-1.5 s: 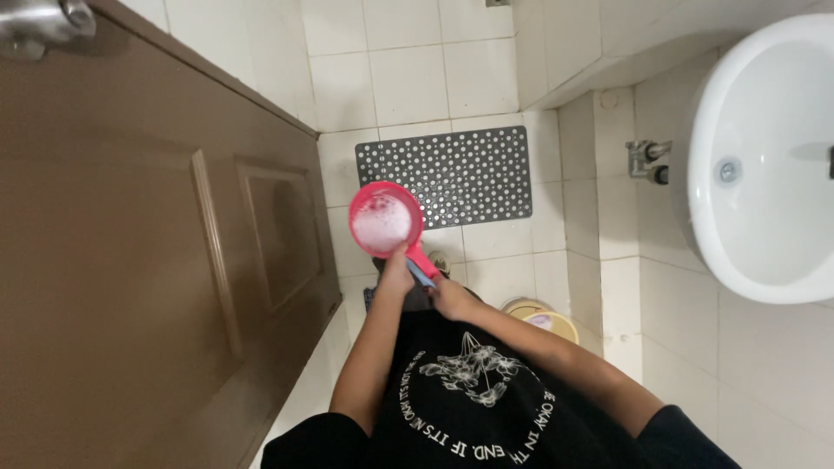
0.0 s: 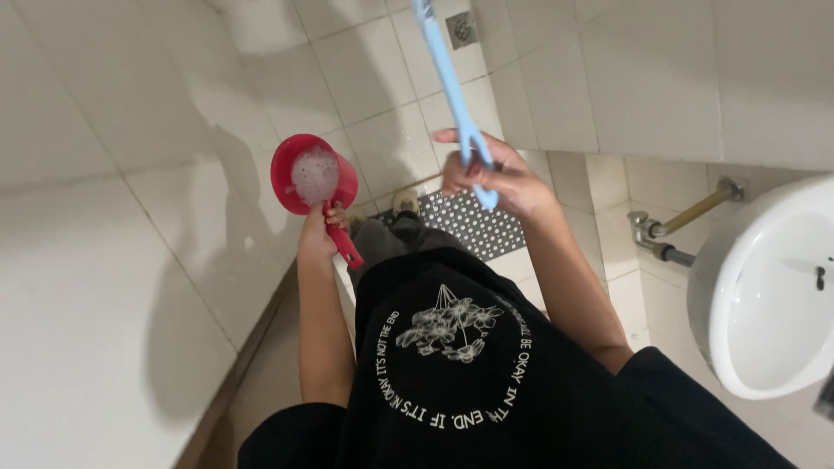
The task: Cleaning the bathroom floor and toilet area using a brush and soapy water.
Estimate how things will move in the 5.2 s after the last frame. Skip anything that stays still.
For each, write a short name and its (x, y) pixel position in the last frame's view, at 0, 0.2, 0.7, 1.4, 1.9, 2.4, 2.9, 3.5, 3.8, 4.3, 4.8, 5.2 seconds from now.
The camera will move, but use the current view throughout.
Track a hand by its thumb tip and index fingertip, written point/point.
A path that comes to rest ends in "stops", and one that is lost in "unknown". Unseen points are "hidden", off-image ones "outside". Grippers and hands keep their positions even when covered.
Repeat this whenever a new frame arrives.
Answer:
red plastic water dipper: (315, 179) (306, 147) (256, 42) outside outside outside outside outside outside outside outside (197, 22)
light blue long-handled scrub brush: (452, 89) (380, 12) (343, 73) outside outside outside outside outside outside outside outside outside
left hand: (322, 195)/(334, 203) (316, 166)/(325, 175) (276, 62)/(285, 73) outside outside outside outside outside outside outside (208, 35)/(219, 43) (216, 63)/(225, 70)
right hand: (477, 149)/(444, 127) (377, 78)/(374, 73) (358, 98)/(360, 109) (275, 2)/outside outside outside outside outside outside outside outside (255, 8)/outside

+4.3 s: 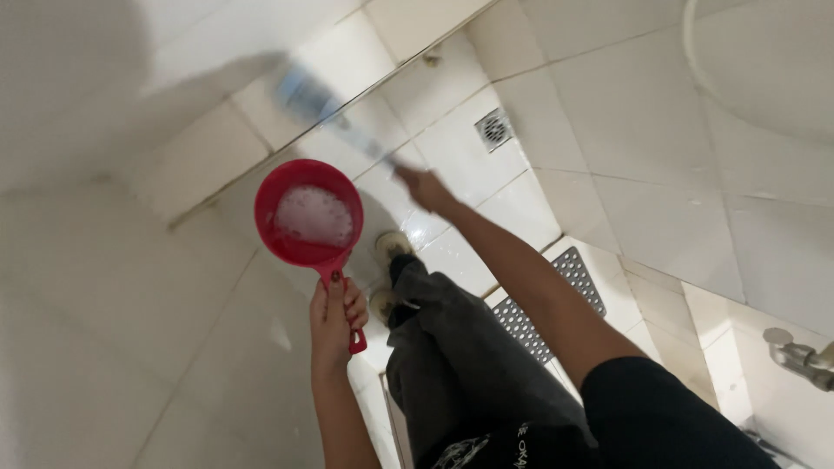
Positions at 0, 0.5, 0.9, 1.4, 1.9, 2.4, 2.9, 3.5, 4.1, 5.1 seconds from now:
red plastic water dipper: (310, 218) (244, 328) (253, 340) (252, 341) (266, 335) (273, 311) (298, 312) (300, 302) (299, 284) (308, 244)
light blue long-handled scrub brush: (364, 143) (283, 181) (242, 200) (317, 171) (300, 188) (360, 251) (414, 281) (382, 286) (386, 231) (428, 124)
left hand: (336, 277)/(349, 274) (288, 379)/(302, 380) (296, 388)/(308, 389) (293, 383)/(304, 385) (301, 382)/(312, 360) (308, 344)/(311, 337) (340, 322)/(337, 327) (351, 320)/(353, 323) (338, 307)/(340, 293) (343, 266)/(346, 258)
right hand: (403, 172)/(393, 161) (315, 211)/(313, 184) (283, 227)/(262, 211) (351, 195)/(343, 181) (343, 201)/(332, 181) (396, 280)/(386, 258) (430, 304)/(424, 283) (400, 298)/(387, 288) (408, 246)/(408, 239) (443, 150)/(439, 146)

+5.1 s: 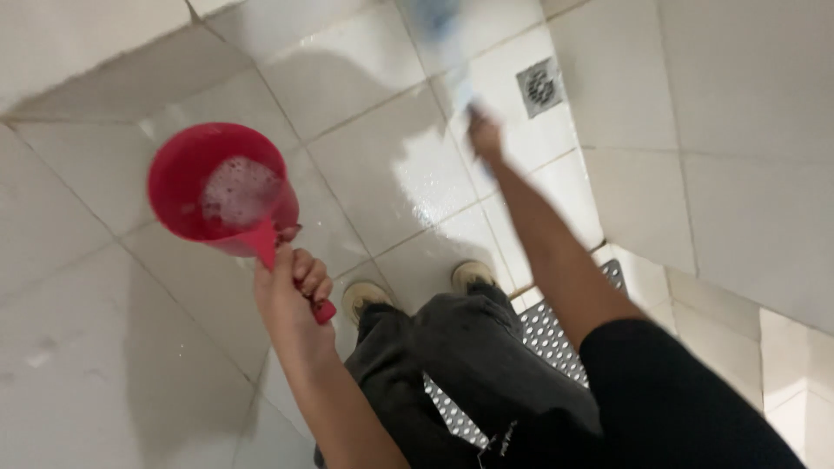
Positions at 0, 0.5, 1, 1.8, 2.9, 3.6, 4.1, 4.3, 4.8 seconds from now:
red plastic water dipper: (224, 191) (228, 186) (235, 210) (208, 332) (305, 369) (321, 336) (295, 345) (315, 379) (351, 414)
light blue long-handled scrub brush: (459, 76) (503, 67) (503, 128) (367, 251) (344, 242) (419, 169) (376, 285) (397, 255) (448, 297)
left hand: (285, 242)/(294, 230) (277, 247)/(288, 236) (298, 272)/(309, 258) (310, 330)/(276, 329) (380, 384)/(377, 375) (401, 374)/(394, 360) (380, 377)/(370, 367) (394, 409)/(389, 399) (411, 445)/(433, 438)
right hand: (473, 114)/(469, 109) (504, 94)/(511, 82) (496, 162)/(499, 153) (387, 276)/(382, 261) (386, 252)/(368, 241) (416, 207)/(425, 189) (380, 289)/(363, 271) (420, 283)/(415, 259) (476, 313)/(463, 300)

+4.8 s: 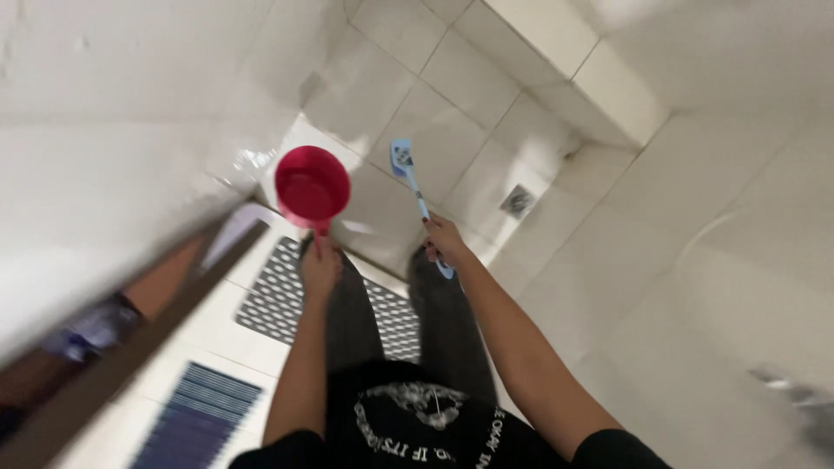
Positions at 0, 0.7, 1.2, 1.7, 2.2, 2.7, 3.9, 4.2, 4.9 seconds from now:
red plastic water dipper: (313, 189) (400, 254) (407, 269) (438, 270) (482, 253) (454, 259) (475, 221) (479, 217) (532, 219)
light blue long-handled scrub brush: (420, 199) (436, 169) (441, 143) (419, 126) (343, 108) (357, 150) (381, 191) (362, 187) (465, 211)
left hand: (324, 237)/(334, 249) (412, 271)/(434, 271) (428, 275)/(443, 262) (459, 258)/(458, 247) (494, 224)/(491, 214) (462, 226)/(458, 218) (473, 194)/(467, 185) (478, 193)/(469, 184) (520, 196)/(508, 190)
right hand: (425, 219)/(420, 211) (456, 169)/(458, 172) (455, 145)/(459, 144) (435, 115)/(440, 114) (358, 87)/(362, 86) (369, 122)/(373, 115) (397, 166)/(389, 165) (381, 167)/(370, 169) (452, 200)/(453, 203)

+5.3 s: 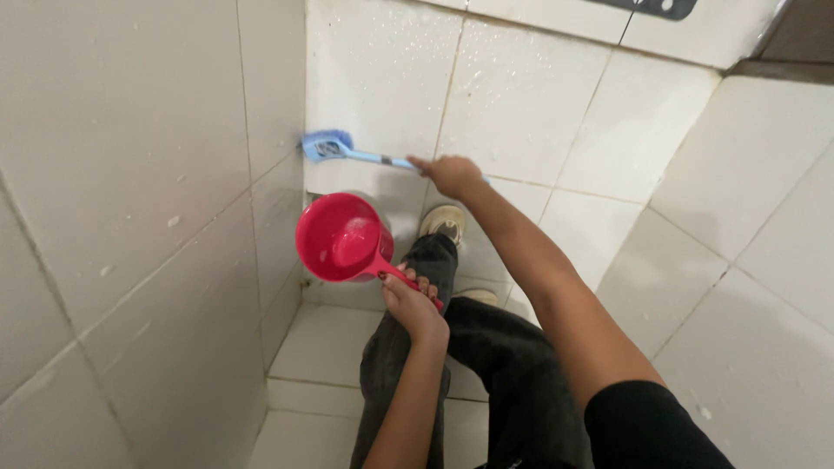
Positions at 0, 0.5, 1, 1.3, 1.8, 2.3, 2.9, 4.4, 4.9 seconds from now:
red plastic water dipper: (344, 240) (341, 234) (358, 210) (373, 200) (372, 190) (392, 169) (441, 157) (389, 151) (433, 183)
light blue long-handled scrub brush: (384, 159) (438, 172) (502, 128) (504, 139) (491, 179) (508, 212) (545, 235) (498, 133) (625, 220)
left hand: (384, 274)/(403, 264) (389, 274)/(405, 267) (403, 263)/(420, 256) (417, 255)/(434, 250) (417, 251)/(432, 245) (430, 239)/(444, 238) (466, 232)/(473, 232) (420, 226)/(430, 227) (435, 254)/(436, 260)
right hand: (434, 164)/(407, 152) (489, 186)/(481, 186) (525, 186)/(520, 172) (523, 200)/(519, 183) (499, 228)/(501, 209) (508, 256)/(514, 242) (535, 263)/(525, 258) (516, 175)/(512, 170) (625, 257)/(614, 242)

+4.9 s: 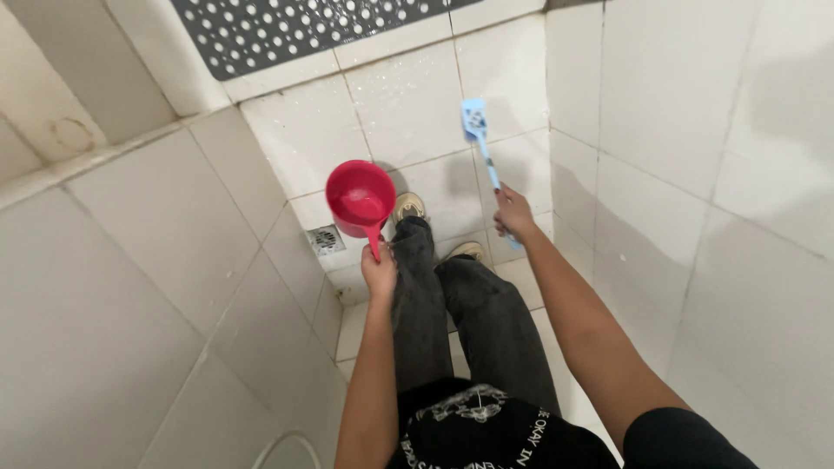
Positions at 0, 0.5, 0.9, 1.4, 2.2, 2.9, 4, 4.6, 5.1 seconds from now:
red plastic water dipper: (361, 201) (371, 151) (324, 33) outside outside outside outside hidden hidden
light blue long-handled scrub brush: (490, 167) (517, 113) outside outside hidden hidden hidden hidden hidden
left hand: (382, 241)/(386, 244) (394, 204)/(397, 203) (383, 92)/(388, 94) outside outside outside outside unknown
right hand: (497, 191)/(494, 182) (523, 155)/(520, 143) outside outside unknown

